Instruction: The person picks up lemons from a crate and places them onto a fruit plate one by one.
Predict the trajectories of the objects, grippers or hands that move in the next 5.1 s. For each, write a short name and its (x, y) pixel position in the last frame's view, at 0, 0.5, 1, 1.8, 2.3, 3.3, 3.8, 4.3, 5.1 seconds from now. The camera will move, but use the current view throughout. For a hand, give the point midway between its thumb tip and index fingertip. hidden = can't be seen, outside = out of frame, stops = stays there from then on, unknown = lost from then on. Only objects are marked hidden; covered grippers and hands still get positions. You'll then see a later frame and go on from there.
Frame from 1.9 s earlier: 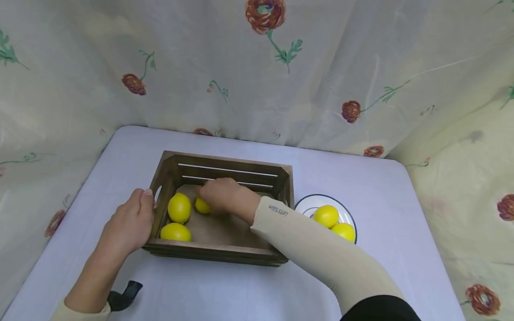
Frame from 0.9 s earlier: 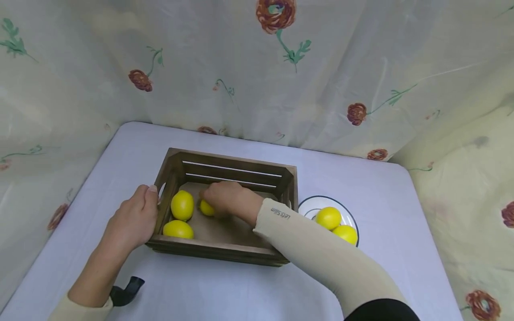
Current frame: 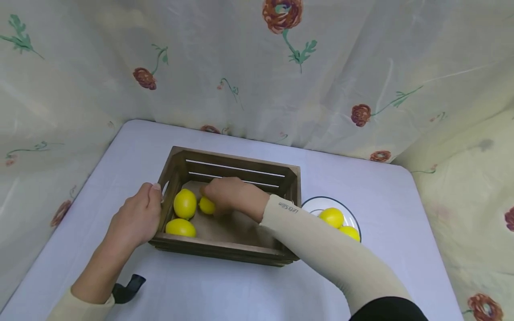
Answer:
yellow lemon: (208, 205) (209, 203) (217, 208) (245, 215) (282, 224) (338, 241) (331, 249) (324, 244) (322, 240)
right hand: (222, 203) (222, 202) (230, 206) (250, 214) (282, 223) (334, 235) (329, 242) (324, 238) (323, 235)

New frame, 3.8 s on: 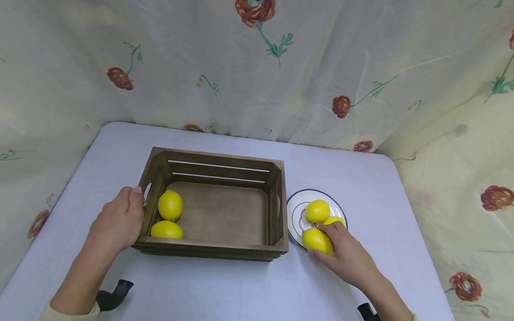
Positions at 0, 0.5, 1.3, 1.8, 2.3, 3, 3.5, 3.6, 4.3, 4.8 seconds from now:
yellow lemon: (316, 241) (310, 237) (308, 233) stops
right hand: (316, 234) (311, 231) (310, 227) (315, 225) (313, 207) (271, 184) (223, 177) (213, 180) (184, 197) (182, 200)

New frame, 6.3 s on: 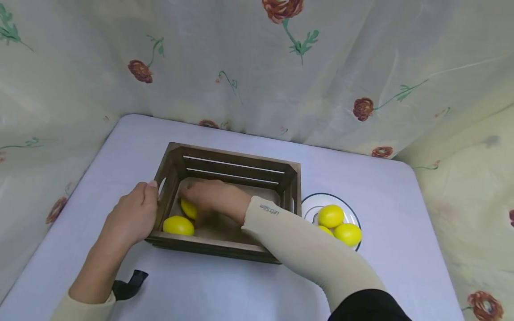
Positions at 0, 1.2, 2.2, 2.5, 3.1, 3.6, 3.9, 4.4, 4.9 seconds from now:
yellow lemon: (190, 207) (195, 214) (191, 209) (189, 207) (186, 199) (204, 201) (228, 202) (278, 217) (321, 235)
right hand: (201, 208) (210, 208) (206, 208) (205, 207) (199, 200) (215, 203) (236, 205) (279, 219) (314, 233)

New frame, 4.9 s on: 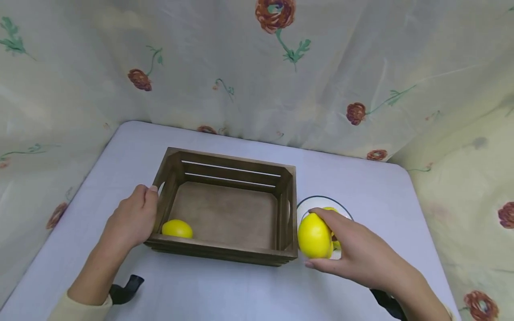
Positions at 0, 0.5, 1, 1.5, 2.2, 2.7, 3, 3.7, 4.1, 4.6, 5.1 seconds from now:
yellow lemon: (315, 235) (323, 232) (313, 221) (308, 221) (305, 221) stops
right hand: (309, 235) (319, 228) (311, 219) (308, 218) (307, 218) (307, 214) (308, 208) (297, 193) (279, 184) (246, 180) (211, 179)

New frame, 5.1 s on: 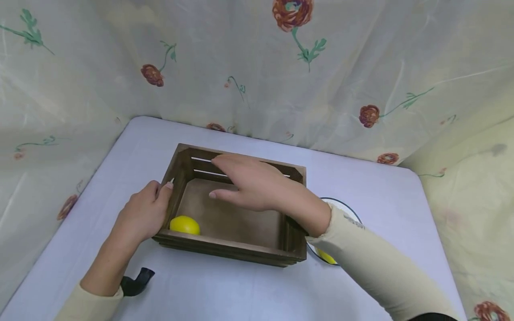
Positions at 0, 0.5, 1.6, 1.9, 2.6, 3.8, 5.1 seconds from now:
yellow lemon: (185, 226) (185, 226) (184, 226) (184, 226) (189, 221) (200, 231) (200, 223)
right hand: (221, 177) (207, 191) (201, 220) (194, 220) (192, 220) (214, 227) (215, 219)

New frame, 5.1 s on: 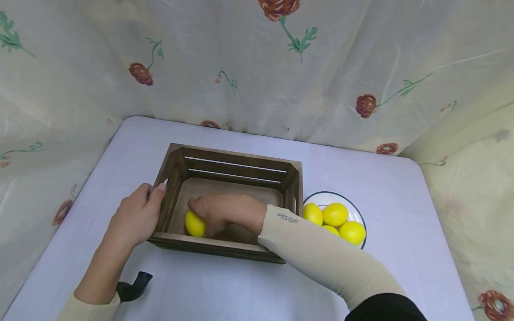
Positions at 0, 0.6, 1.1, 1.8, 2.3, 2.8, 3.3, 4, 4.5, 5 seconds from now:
yellow lemon: (195, 223) (191, 206) (186, 198) (205, 201) (241, 199) (289, 197) (339, 193) (369, 201) (363, 209) (358, 211)
right hand: (211, 218) (204, 208) (198, 201) (214, 204) (247, 205) (289, 200) (333, 195) (362, 200) (359, 208) (354, 211)

